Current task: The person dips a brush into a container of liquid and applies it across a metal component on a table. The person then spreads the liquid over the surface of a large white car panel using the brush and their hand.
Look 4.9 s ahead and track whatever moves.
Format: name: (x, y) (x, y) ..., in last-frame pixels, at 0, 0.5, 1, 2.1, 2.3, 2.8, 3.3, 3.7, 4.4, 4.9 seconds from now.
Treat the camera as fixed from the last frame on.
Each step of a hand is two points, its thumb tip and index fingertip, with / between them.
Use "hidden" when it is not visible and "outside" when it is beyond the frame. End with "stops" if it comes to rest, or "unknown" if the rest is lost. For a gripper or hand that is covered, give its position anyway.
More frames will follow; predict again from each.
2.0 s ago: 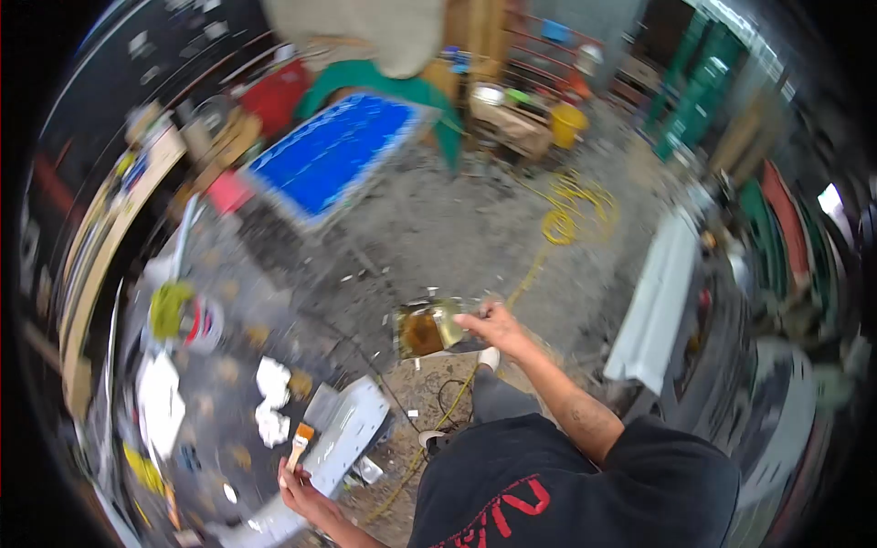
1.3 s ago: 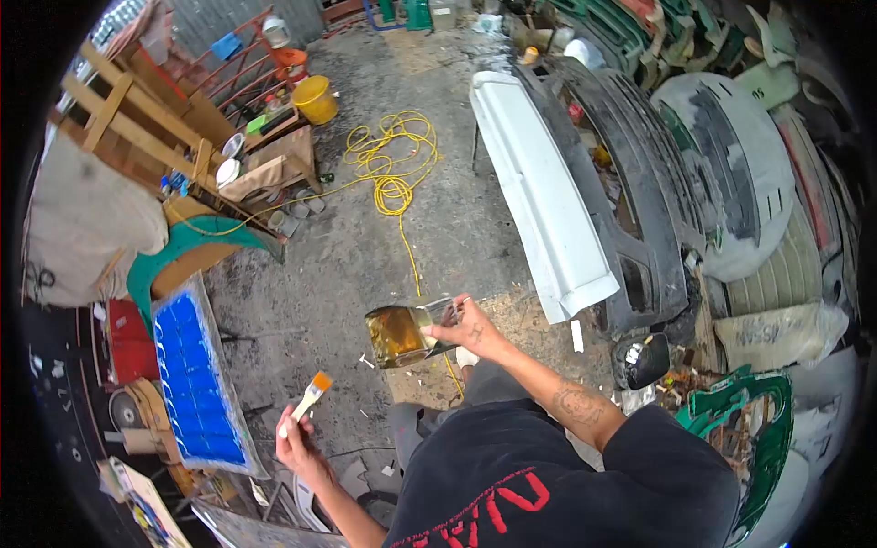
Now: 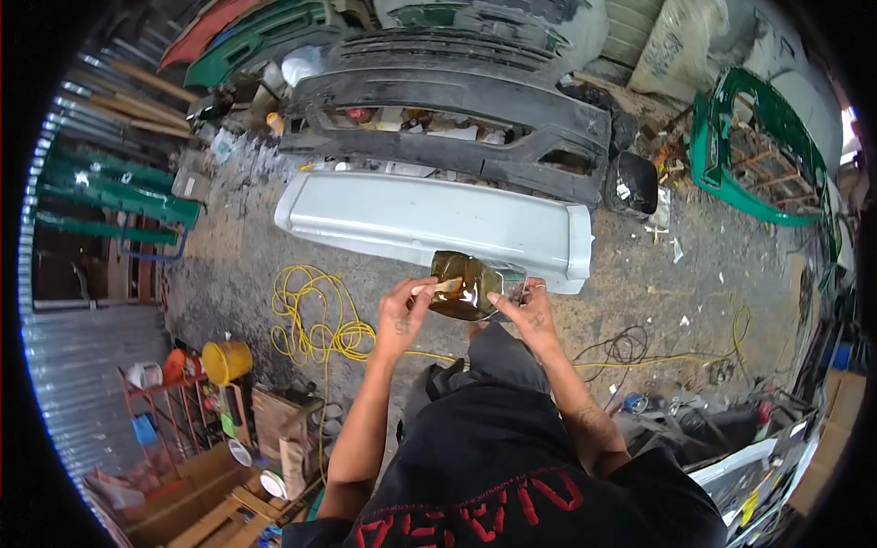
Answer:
small paintbrush with orange bristles: (441, 286) (487, 219) (557, 232) (557, 254) (559, 220) (550, 189) (552, 193) (552, 205) (558, 243) (560, 275)
cut plastic container of amber liquid: (474, 288) (530, 263) (557, 311) (543, 333) (542, 330) (536, 329) (534, 325) (532, 328) (534, 351) (536, 361)
left hand: (431, 292)/(431, 281) (470, 207)/(478, 210) (556, 219)/(558, 224) (543, 253)/(556, 251) (549, 216)/(557, 215) (544, 186)/(548, 188) (539, 195)/(551, 194) (544, 209)/(555, 208) (549, 246)/(558, 244) (551, 280)/(561, 278)
right hand: (492, 299)/(518, 288) (544, 284)/(564, 284) (561, 337)/(567, 351) (548, 360)/(549, 367) (546, 356)/(548, 364) (540, 354)/(541, 364) (538, 350)/(540, 359) (533, 354)/(535, 363) (538, 380)/(542, 385) (539, 387)/(546, 396)

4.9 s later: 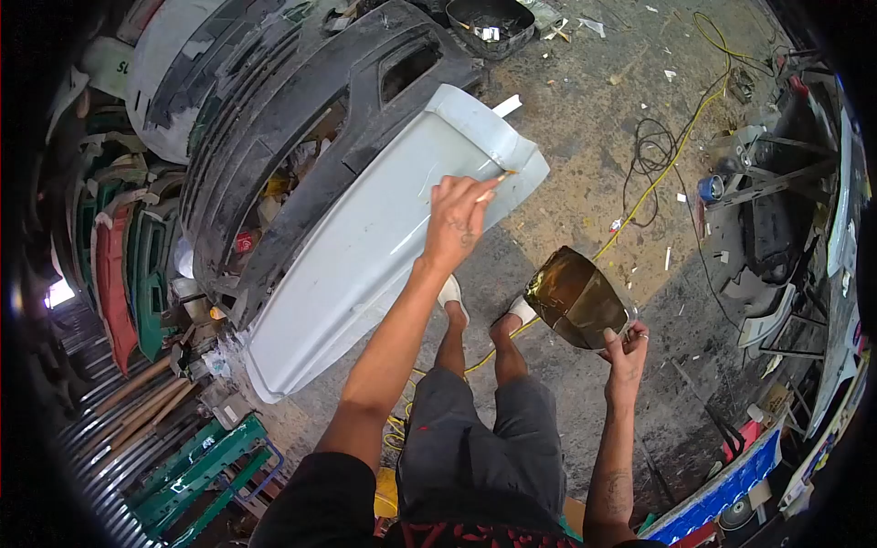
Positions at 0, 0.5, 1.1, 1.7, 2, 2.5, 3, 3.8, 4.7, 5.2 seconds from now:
small paintbrush with orange bristles: (493, 186) (483, 196) (469, 176) (495, 192) (489, 200) (385, 230) (418, 235) (342, 241) (410, 208) (412, 208)
cut plastic container of amber liquid: (578, 300) (587, 303) (576, 292) (576, 290) (575, 289) (550, 274) (478, 252) (491, 271) (545, 287) (547, 284)
left hand: (489, 204)/(498, 188) (482, 211)/(485, 194) (468, 206)/(473, 182) (494, 220)/(499, 200) (485, 227)/(487, 206) (365, 237)/(371, 228) (410, 239)/(415, 227) (345, 239)/(345, 238) (406, 213)/(403, 203) (407, 219)/(403, 208)
right hand: (609, 331)/(628, 322) (617, 336)/(635, 326) (608, 322)/(626, 312) (610, 318)/(627, 309) (609, 315)/(627, 308) (591, 302)/(610, 290) (501, 289)/(545, 279) (513, 312)/(536, 311) (576, 324)/(596, 317) (579, 317)/(599, 310)

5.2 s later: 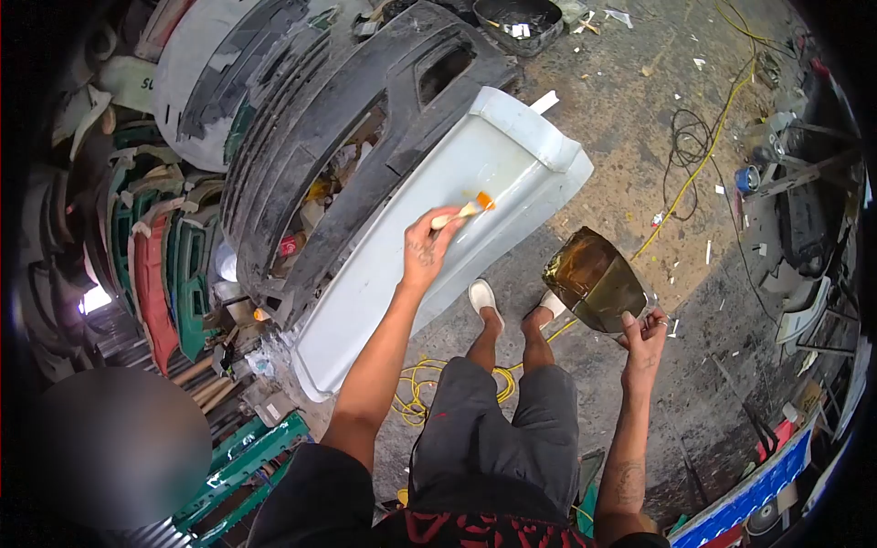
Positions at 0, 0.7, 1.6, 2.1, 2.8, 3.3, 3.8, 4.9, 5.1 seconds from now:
small paintbrush with orange bristles: (465, 211) (485, 159) (422, 219) (465, 156) (410, 220) (371, 268) (381, 264) (427, 175) (447, 142)
cut plastic container of amber liquid: (596, 282) (600, 282) (582, 284) (560, 301) (502, 301) (487, 292) (435, 272) (553, 263) (579, 257)
left hand: (460, 221)/(456, 210) (489, 163)/(483, 156) (435, 216)/(428, 216) (470, 158)/(466, 152) (416, 225)/(407, 228) (373, 276)/(368, 272) (386, 274)/(385, 258) (440, 171)/(428, 176) (459, 139)/(448, 144)
right hand: (627, 314)/(645, 307) (633, 314)/(652, 302) (613, 318)/(635, 304) (585, 335)/(613, 325) (522, 346)/(551, 340) (503, 333)/(537, 328) (441, 302)/(486, 292) (582, 309)/(605, 296) (608, 300)/(627, 290)

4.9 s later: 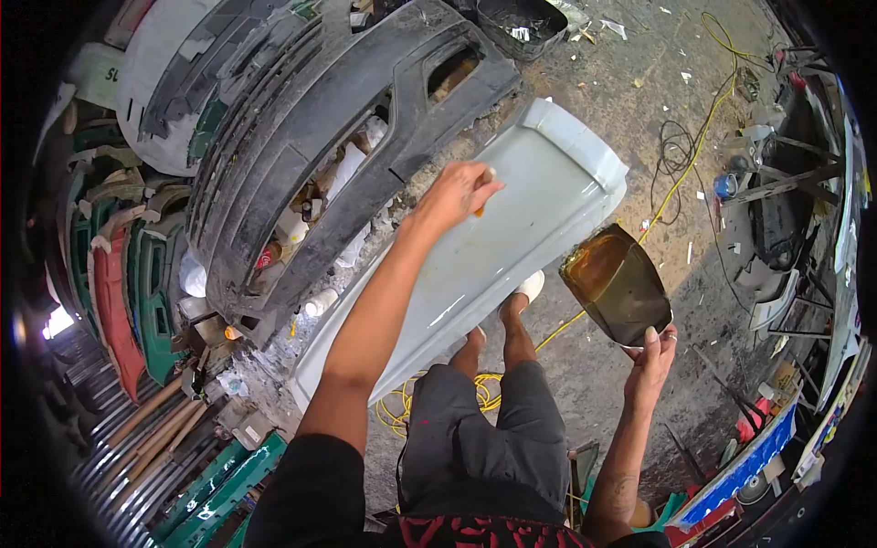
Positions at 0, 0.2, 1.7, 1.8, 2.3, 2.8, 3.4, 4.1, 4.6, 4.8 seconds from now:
small paintbrush with orange bristles: (484, 190) (513, 157) (507, 140) (517, 121) (419, 239) (382, 275) (532, 139) (359, 322) (525, 175) (545, 146)
cut plastic container of amber liquid: (617, 286) (636, 279) (611, 284) (614, 280) (606, 280) (601, 283) (639, 275) (596, 292) (638, 294) (647, 282)
left hand: (500, 188)/(482, 191) (528, 155)/(512, 159) (521, 134)/(509, 136) (524, 123)/(514, 123) (415, 247)/(412, 238) (388, 274)/(381, 276) (542, 143)/(534, 138) (366, 318)/(364, 315) (542, 170)/(525, 172) (556, 146)/(546, 143)
right hand: (653, 329)/(660, 314) (670, 319)/(674, 306) (646, 324)/(654, 312) (653, 319)/(658, 306) (644, 321)/(648, 309) (636, 325)/(643, 314) (677, 314)/(680, 302) (634, 335)/(635, 330) (671, 336)/(675, 325) (681, 323)/(685, 312)

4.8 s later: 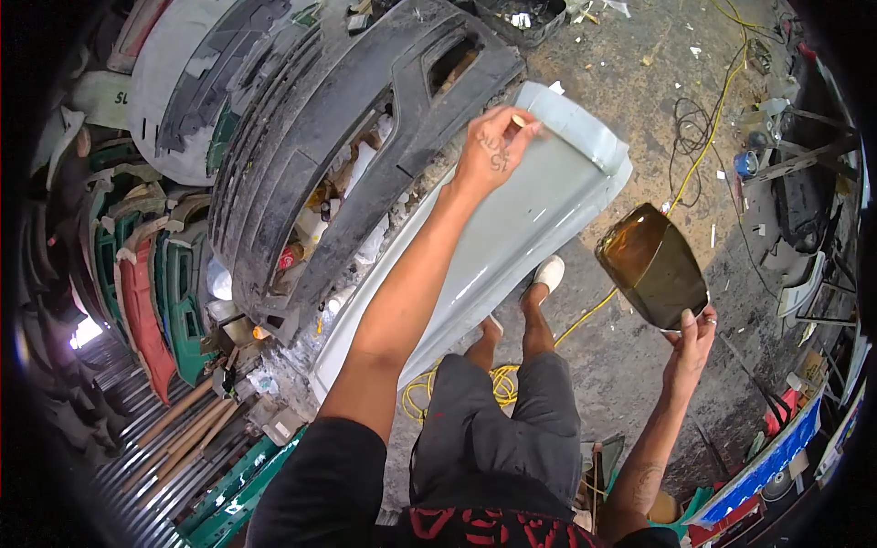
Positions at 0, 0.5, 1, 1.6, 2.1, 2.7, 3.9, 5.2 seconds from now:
small paintbrush with orange bristles: (529, 129) (404, 291) (388, 273) (491, 128) (373, 253) (399, 248) (411, 187) (464, 125)
cut plastic container of amber liquid: (654, 267) (604, 280) (598, 282) (637, 240) (551, 231) (462, 250) (602, 261) (655, 221)
left hand: (540, 128)/(530, 127) (401, 295)/(398, 288) (395, 270)/(389, 276) (488, 128)/(484, 126) (371, 253)/(371, 249) (400, 258)/(401, 244) (410, 183)/(412, 185) (459, 122)/(459, 123)
right hand: (690, 312)/(697, 299) (640, 327)/(650, 317) (636, 330)/(641, 316) (682, 284)/(693, 266) (595, 264)/(625, 246) (485, 280)/(526, 255) (644, 307)/(657, 283) (709, 258)/(710, 238)

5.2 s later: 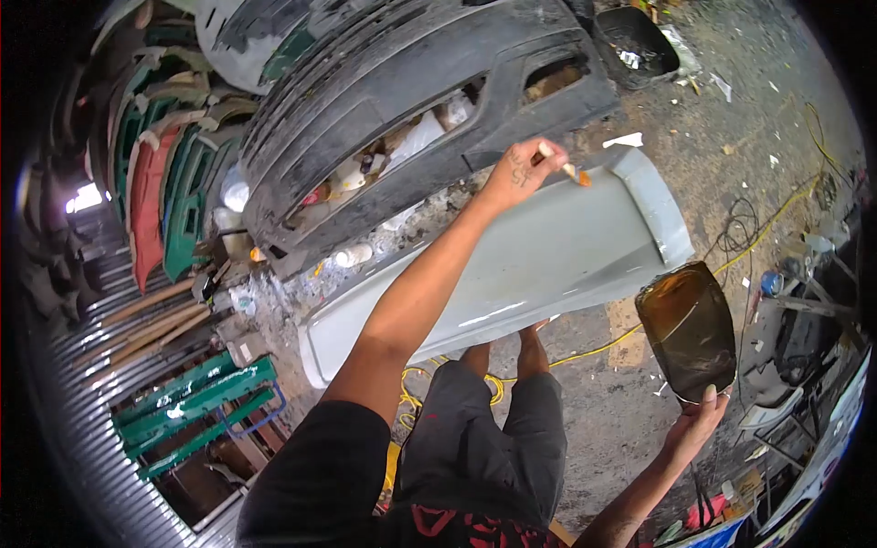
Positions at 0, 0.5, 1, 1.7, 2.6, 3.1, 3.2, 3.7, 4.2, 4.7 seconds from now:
small paintbrush with orange bristles: (565, 166) (499, 203) (461, 218) (396, 256) (403, 258) (477, 232) (427, 253) (333, 322) (323, 320) (324, 310)
cut plastic container of amber liquid: (688, 333) (683, 327) (671, 331) (551, 361) (561, 388) (573, 364) (561, 360) (423, 344) (403, 353) (457, 379)
left hand: (562, 162)/(560, 161) (515, 191)/(503, 195) (459, 217)/(461, 216) (404, 254)/(395, 254) (411, 263)/(400, 262) (476, 231)/(476, 225) (424, 253)/(425, 249) (326, 327)/(327, 317) (322, 329)/(321, 319) (329, 305)/(324, 305)
right hand: (716, 389)/(722, 367) (711, 384)/(719, 358) (697, 392)/(709, 367) (567, 422)/(591, 400) (572, 443)/(592, 427) (591, 410)/(621, 397) (580, 405)/(612, 388) (437, 380)/(476, 364) (408, 385)/(447, 381) (463, 427)/(493, 417)

